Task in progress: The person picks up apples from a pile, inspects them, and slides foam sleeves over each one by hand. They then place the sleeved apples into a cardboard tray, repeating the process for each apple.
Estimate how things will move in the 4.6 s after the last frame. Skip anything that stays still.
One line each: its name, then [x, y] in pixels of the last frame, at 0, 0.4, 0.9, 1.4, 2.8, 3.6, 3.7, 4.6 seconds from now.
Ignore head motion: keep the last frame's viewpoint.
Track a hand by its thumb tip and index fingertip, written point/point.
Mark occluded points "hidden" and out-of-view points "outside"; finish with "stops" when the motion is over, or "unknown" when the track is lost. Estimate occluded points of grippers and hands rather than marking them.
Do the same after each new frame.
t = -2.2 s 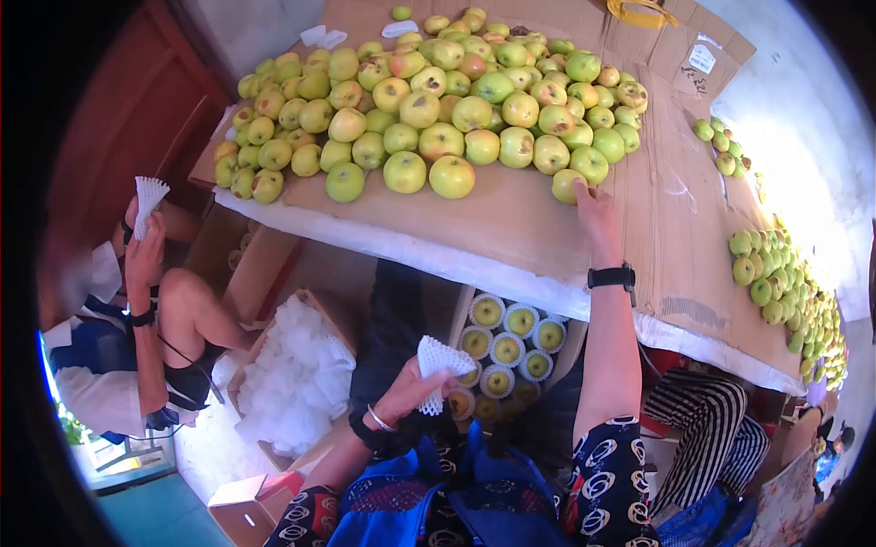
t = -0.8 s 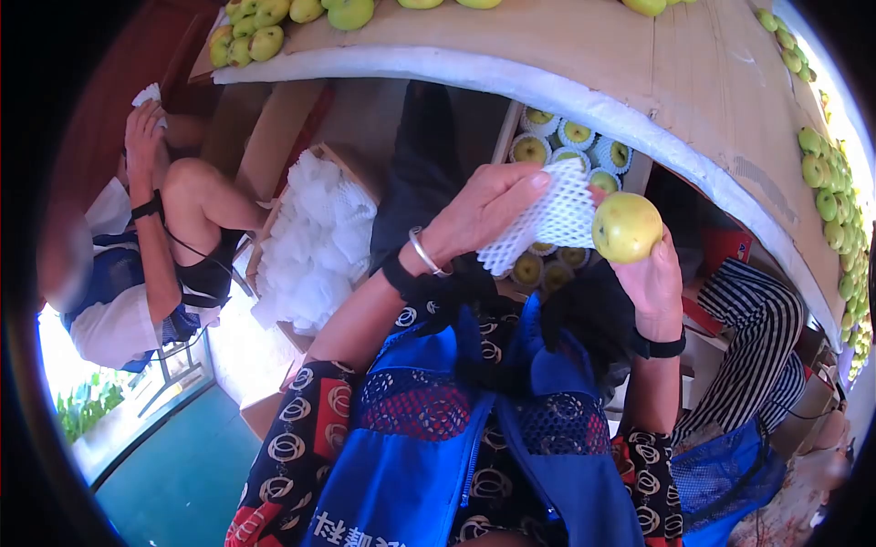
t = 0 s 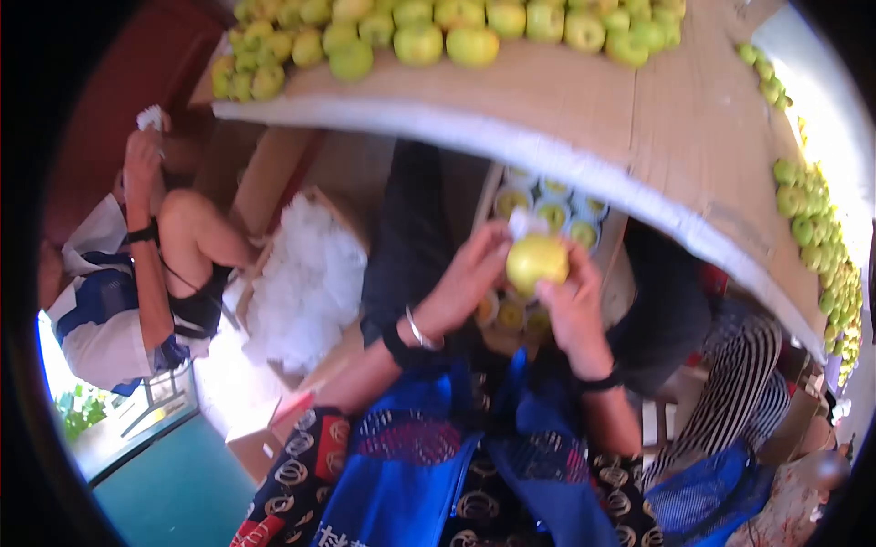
small yellow-green apple: [537, 263] [546, 202] [582, 58] stops
large yellow-green apple: [472, 45] [472, 45] [472, 45] [471, 49] [502, 266] [526, 257] stops
white foam net sleeve: [524, 227] [477, 219] [447, 225] [436, 225] [487, 223] [526, 237] [525, 237] [533, 253]
left hand: [511, 248]/[518, 235] [463, 229]/[469, 216] [435, 239]/[440, 229] [425, 243]/[426, 235] [494, 242]/[495, 242] [505, 253]/[507, 250] [508, 256]/[506, 254] [515, 244]/[515, 244]
right hand: [533, 283]/[545, 241] [554, 205]/[544, 182] [586, 50]/[608, 43] [449, 56]/[482, 32] [524, 286]/[512, 250] [525, 282]/[557, 236] [519, 280]/[551, 239] [515, 277]/[560, 239]

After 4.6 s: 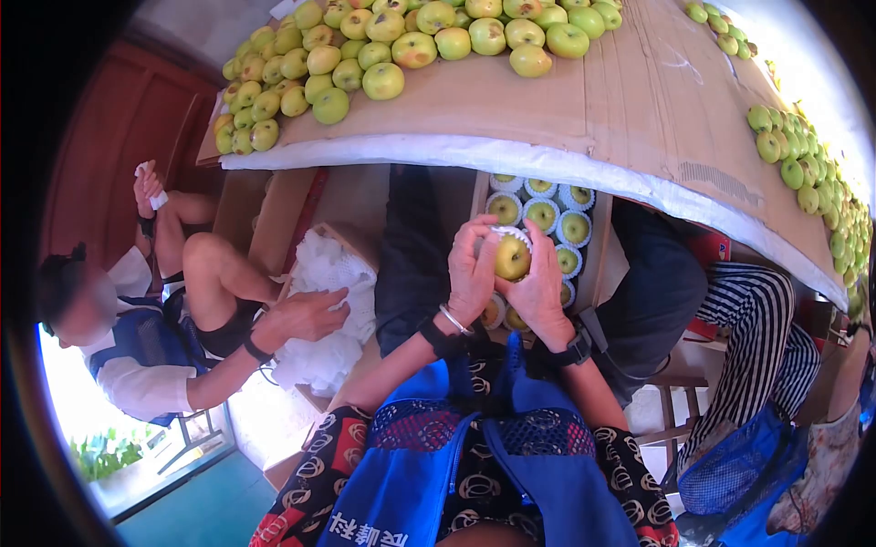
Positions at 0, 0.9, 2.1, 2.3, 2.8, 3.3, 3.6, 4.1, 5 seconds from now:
large yellow-green apple: [509, 257] [500, 263] [493, 246] [483, 247] [474, 241] [465, 231] [492, 236] [498, 250] [515, 254]
white foam net sleeve: [508, 243] [495, 261] [495, 238] [484, 238] [476, 241] [465, 234] [495, 237] [503, 243] [522, 258]
left hand: [490, 238]/[490, 238] [472, 232]/[498, 228] [499, 259]/[478, 222] [487, 254]/[473, 222] [491, 264]/[461, 216] [485, 244]/[450, 204] [489, 256]/[469, 204] [489, 247]/[489, 221] [491, 263]/[483, 244]
right hand: [496, 268]/[529, 226] [499, 274]/[519, 234] [505, 258]/[521, 240] [507, 259]/[513, 245] [498, 264]/[502, 253] [482, 285]/[505, 246] [500, 265]/[515, 229] [505, 261]/[520, 240] [534, 251]/[521, 234]

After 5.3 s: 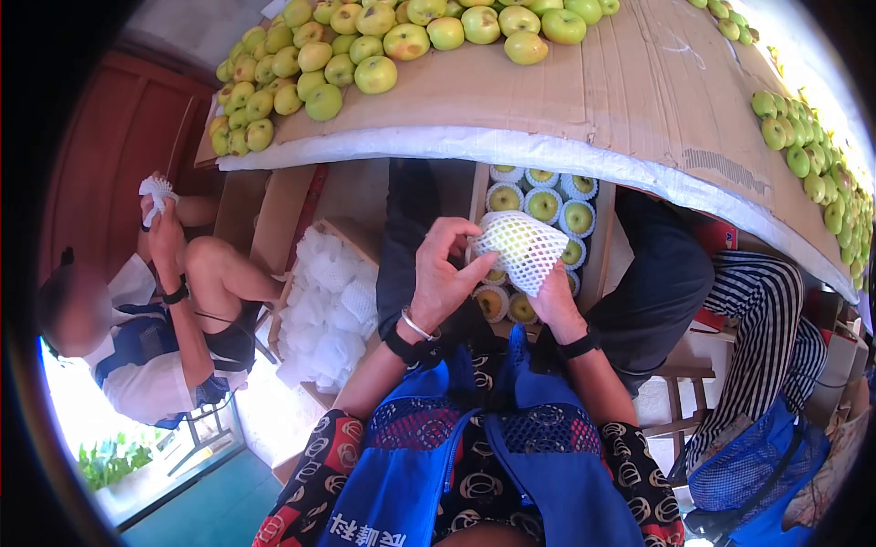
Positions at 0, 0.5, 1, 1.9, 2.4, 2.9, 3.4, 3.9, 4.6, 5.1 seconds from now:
large yellow-green apple: [515, 246] [486, 249] [472, 250] [485, 258] [485, 268] [480, 279] [472, 265] [473, 263] [462, 243] [485, 256]
white foam net sleeve: [521, 250] [488, 252] [470, 251] [488, 258] [481, 269] [481, 277] [472, 267] [473, 266] [460, 247] [482, 258]
left hand: [489, 261]/[479, 238] [455, 216]/[482, 213] [440, 217]/[471, 212] [460, 227]/[480, 230] [472, 241]/[484, 252] [478, 248]/[497, 248] [455, 234]/[483, 238] [454, 236]/[470, 243] [433, 230]/[457, 221] [458, 231]/[487, 221]
right hand: [539, 244]/[522, 228] [502, 256]/[503, 231] [513, 276]/[525, 219] [496, 266]/[501, 232] [480, 276]/[488, 238] [513, 262]/[513, 245] [509, 264]/[502, 251] [482, 290]/[488, 261] [484, 282]/[480, 270] [462, 293]/[512, 216]

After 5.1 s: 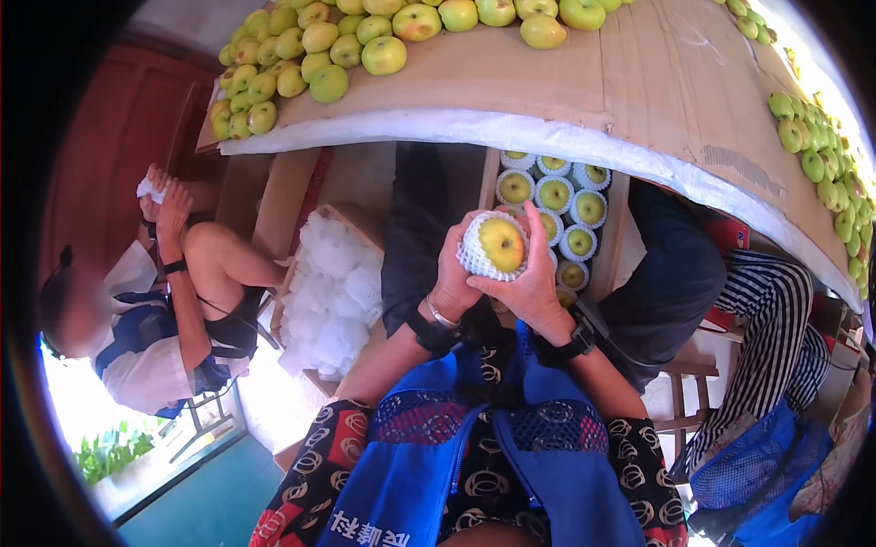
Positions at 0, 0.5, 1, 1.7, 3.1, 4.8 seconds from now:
large yellow-green apple: [497, 246] [527, 231] [522, 264] [536, 306] [529, 302] [528, 301]
white foam net sleeve: [493, 248] [526, 233] [521, 267] [536, 307] [529, 302] [528, 301]
left hand: [469, 219]/[499, 209] [526, 213]/[539, 201] [534, 263]/[523, 223] [521, 285]/[524, 284] [514, 293]/[519, 284] [439, 231]/[446, 222]
right hand: [472, 284]/[526, 205] [519, 262]/[531, 185] [515, 294]/[510, 237] [522, 303]/[533, 301] [533, 310]/[535, 282] [523, 312]/[533, 300]

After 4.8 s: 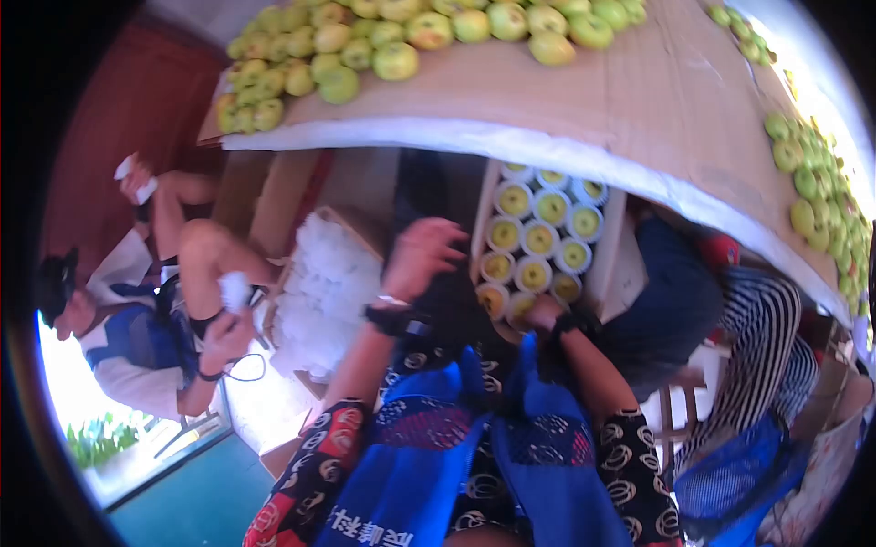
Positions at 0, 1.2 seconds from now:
left hand: [440, 240]/[447, 231] [298, 317]/[293, 307]
right hand: [516, 322]/[526, 311] [580, 244]/[575, 234]

